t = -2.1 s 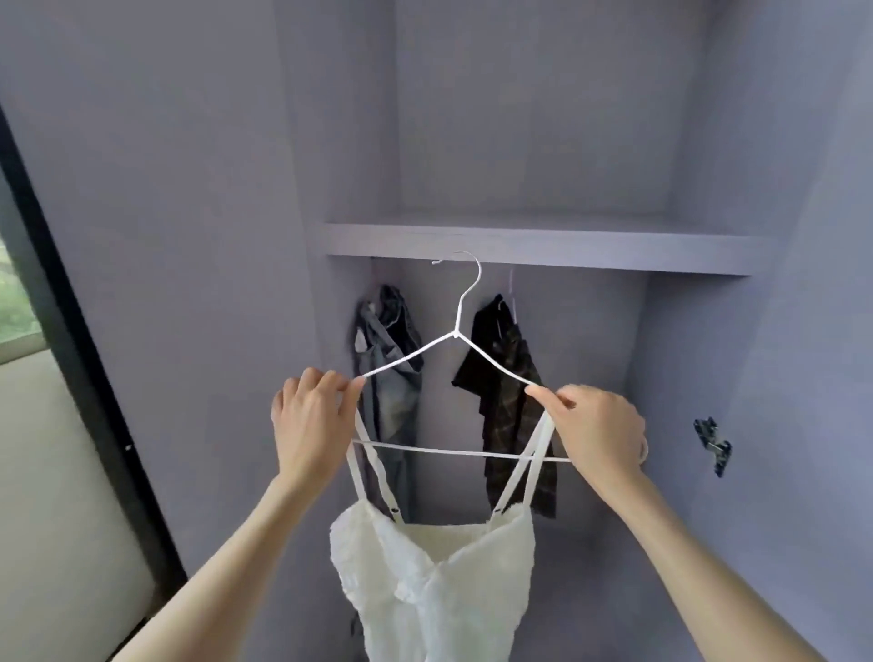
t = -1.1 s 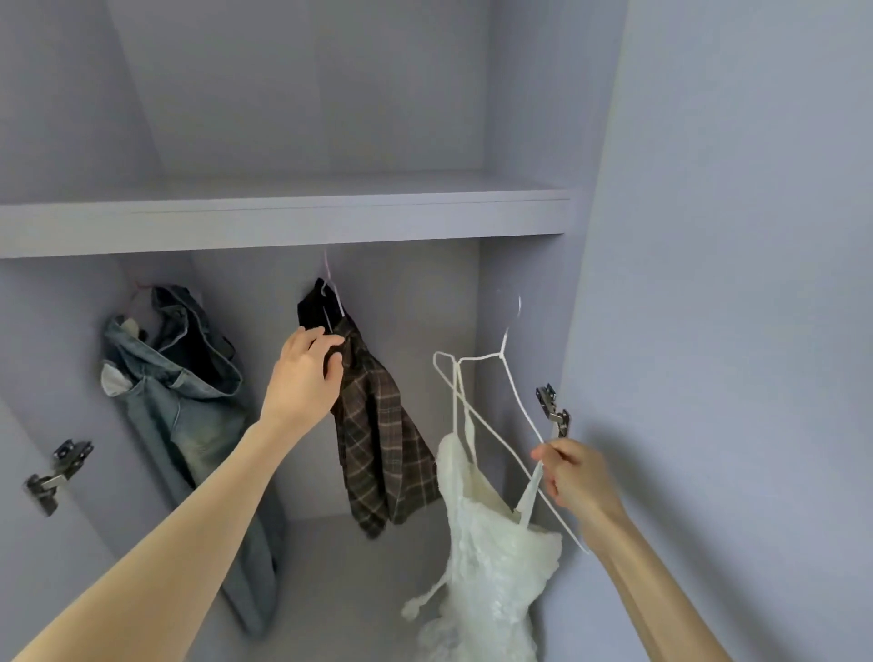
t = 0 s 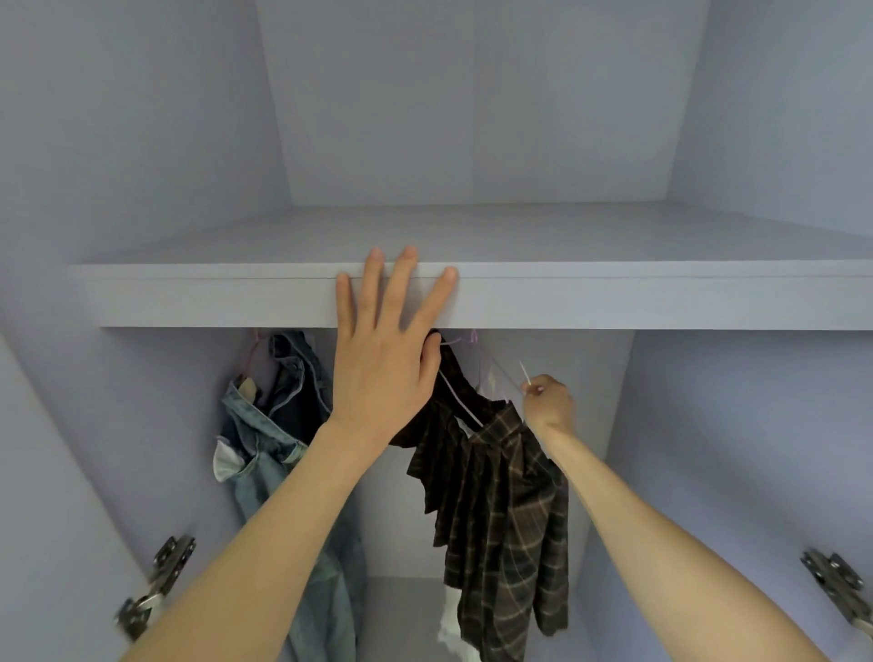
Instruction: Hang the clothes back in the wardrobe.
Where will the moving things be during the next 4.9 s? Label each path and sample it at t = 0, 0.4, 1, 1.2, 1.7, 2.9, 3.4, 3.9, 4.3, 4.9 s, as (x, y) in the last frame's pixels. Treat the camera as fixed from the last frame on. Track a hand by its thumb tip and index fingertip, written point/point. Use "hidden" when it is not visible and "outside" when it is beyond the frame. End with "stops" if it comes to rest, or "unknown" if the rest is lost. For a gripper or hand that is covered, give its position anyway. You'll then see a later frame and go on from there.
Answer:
white strappy dress on white hanger: (454, 621) (448, 623) (486, 513) (485, 567) (485, 567) (472, 621) (485, 631) (485, 631) (485, 631) hidden
left hand: (431, 325)/(440, 260) (430, 331)/(435, 264) (495, 515)/(443, 472) (439, 534)/(416, 517) outside outside outside outside outside unknown
right hand: (543, 394)/(525, 386) (494, 401)/(483, 397) (526, 441)/(479, 451) (545, 501)/(508, 511) outside outside outside outside outside unknown

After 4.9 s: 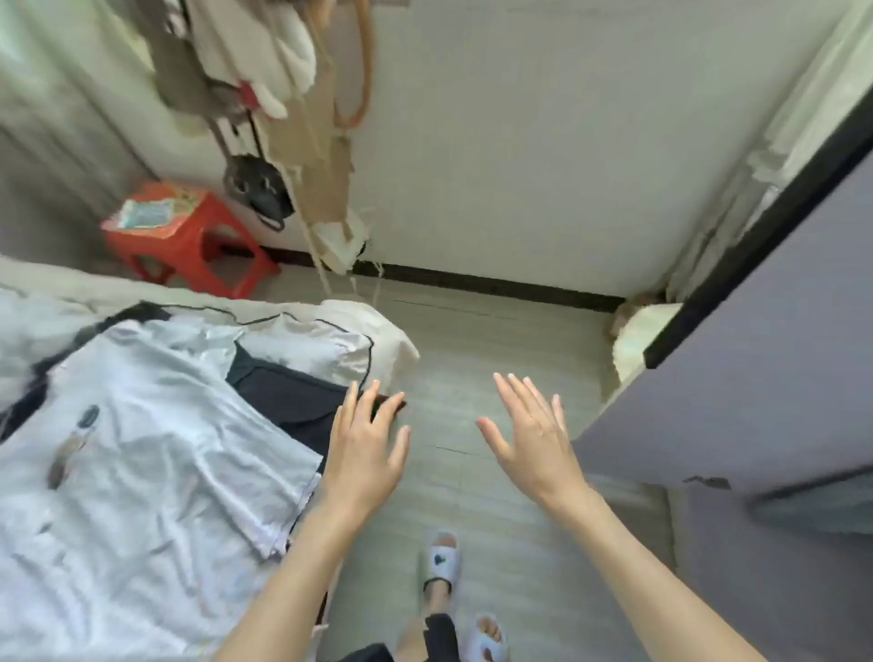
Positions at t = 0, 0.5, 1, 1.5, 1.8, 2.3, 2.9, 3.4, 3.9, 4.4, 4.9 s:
white bear-print T-shirt on dark hanger: (143, 444) (143, 444) (143, 444) (143, 444) (143, 444) (128, 450) (18, 437) outside (371, 314) (782, 481) outside
left hand: (404, 424)/(395, 403) (85, 619)/(97, 596) outside outside (14, 508)/(17, 506) outside outside outside (220, 10)/(227, 19) (853, 81)/(845, 95) outside
right hand: (481, 412)/(498, 363) (149, 519)/(147, 462) (25, 481)/(28, 447) (47, 386)/(44, 365) (51, 377)/(53, 365) (45, 373)/(59, 368) (31, 300)/(40, 295) (82, 126)/(121, 119) (678, 28)/(760, 106) unknown

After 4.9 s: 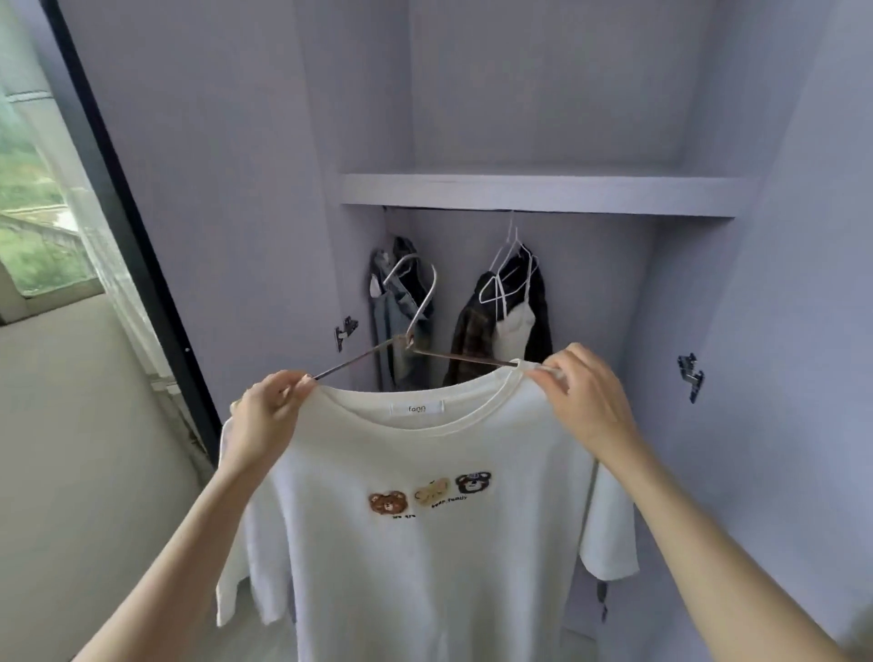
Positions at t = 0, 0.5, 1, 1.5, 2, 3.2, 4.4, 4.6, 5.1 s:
white bear-print T-shirt on dark hanger: (430, 525) (563, 571) (609, 489) (627, 376) (627, 347) (621, 319) hidden hidden hidden
left hand: (312, 374)/(315, 388) (414, 436)/(417, 406) (497, 338)/(502, 312) (551, 218)/(561, 181) (553, 214)/(568, 174) (436, 359)/(434, 329) outside unknown
right hand: (528, 368)/(547, 378) (659, 451)/(670, 481) (651, 394)/(644, 406) (656, 309)/(646, 320) (664, 271)/(662, 283) (490, 326)/(496, 310) outside unknown

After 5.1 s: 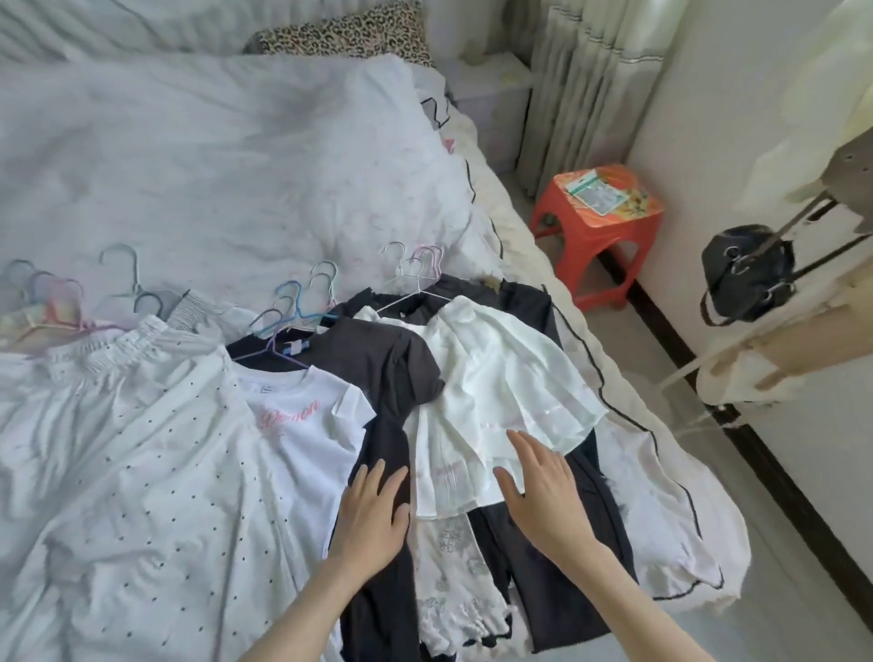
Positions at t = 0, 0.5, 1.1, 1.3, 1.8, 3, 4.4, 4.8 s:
white pink-lettered T-shirt on purple hanger: (303, 457) (303, 457) (302, 455) (298, 440) (303, 405) hidden hidden hidden
left hand: (402, 495)/(401, 454) (340, 446)/(340, 410) (316, 441)/(321, 413) (306, 426)/(314, 402) (256, 337)/(254, 307) unknown
right hand: (498, 464)/(508, 425) (422, 360)/(428, 343) (310, 374)/(317, 369) (317, 359)/(319, 373) (403, 324)/(409, 341) unknown

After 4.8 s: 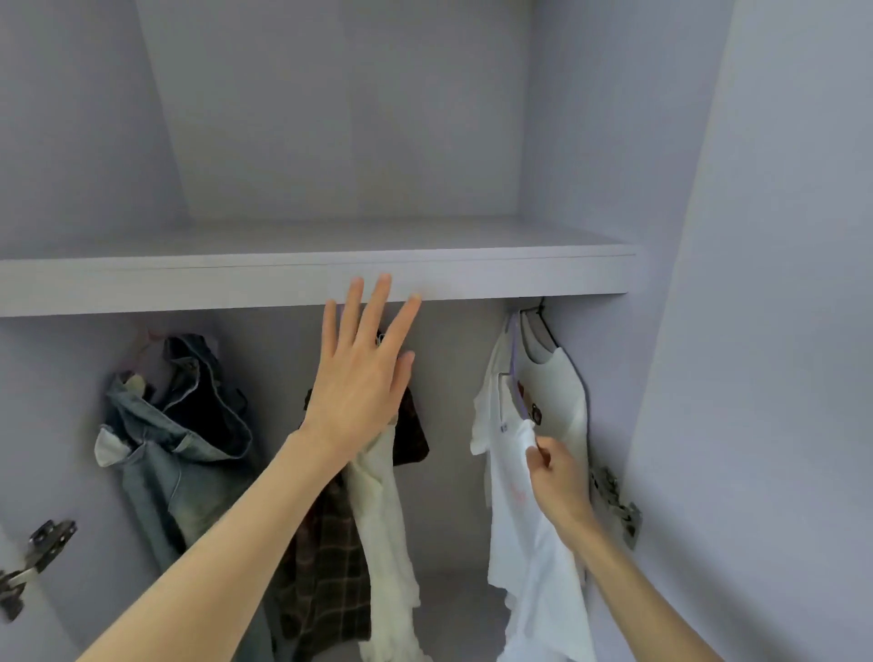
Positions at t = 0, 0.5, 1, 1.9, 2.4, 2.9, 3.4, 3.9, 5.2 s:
white pink-lettered T-shirt on purple hanger: (532, 546) (511, 432) (526, 450) (532, 444) (527, 469) stops
left hand: (405, 345)/(408, 295) (416, 299)/(418, 249) (425, 292)/(420, 245) (420, 296)/(422, 248) (372, 420)/(375, 374) outside/(170, 625) unknown
right hand: (534, 448)/(535, 464) (532, 350)/(527, 364) (548, 368)/(553, 360) (564, 393)/(562, 369) (454, 415)/(461, 396) (274, 579)/(274, 543) unknown

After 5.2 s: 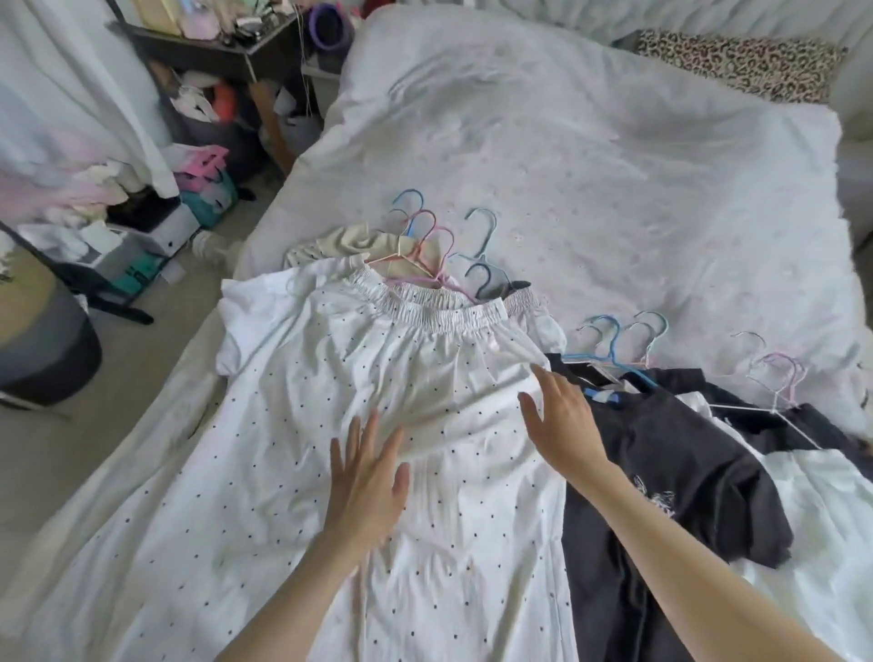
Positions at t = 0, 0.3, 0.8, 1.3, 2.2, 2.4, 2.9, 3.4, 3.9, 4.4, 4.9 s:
white polka-dot pants on pink hanger: (402, 491) (402, 491) (411, 446) (476, 442) hidden hidden hidden hidden hidden hidden hidden
left hand: (406, 455)/(400, 421) (383, 399)/(384, 374) (381, 382)/(386, 362) (449, 285)/(435, 257) unknown
right hand: (524, 396)/(534, 366) (489, 324)/(508, 302) (489, 305)/(496, 321) (666, 369)/(699, 406) unknown

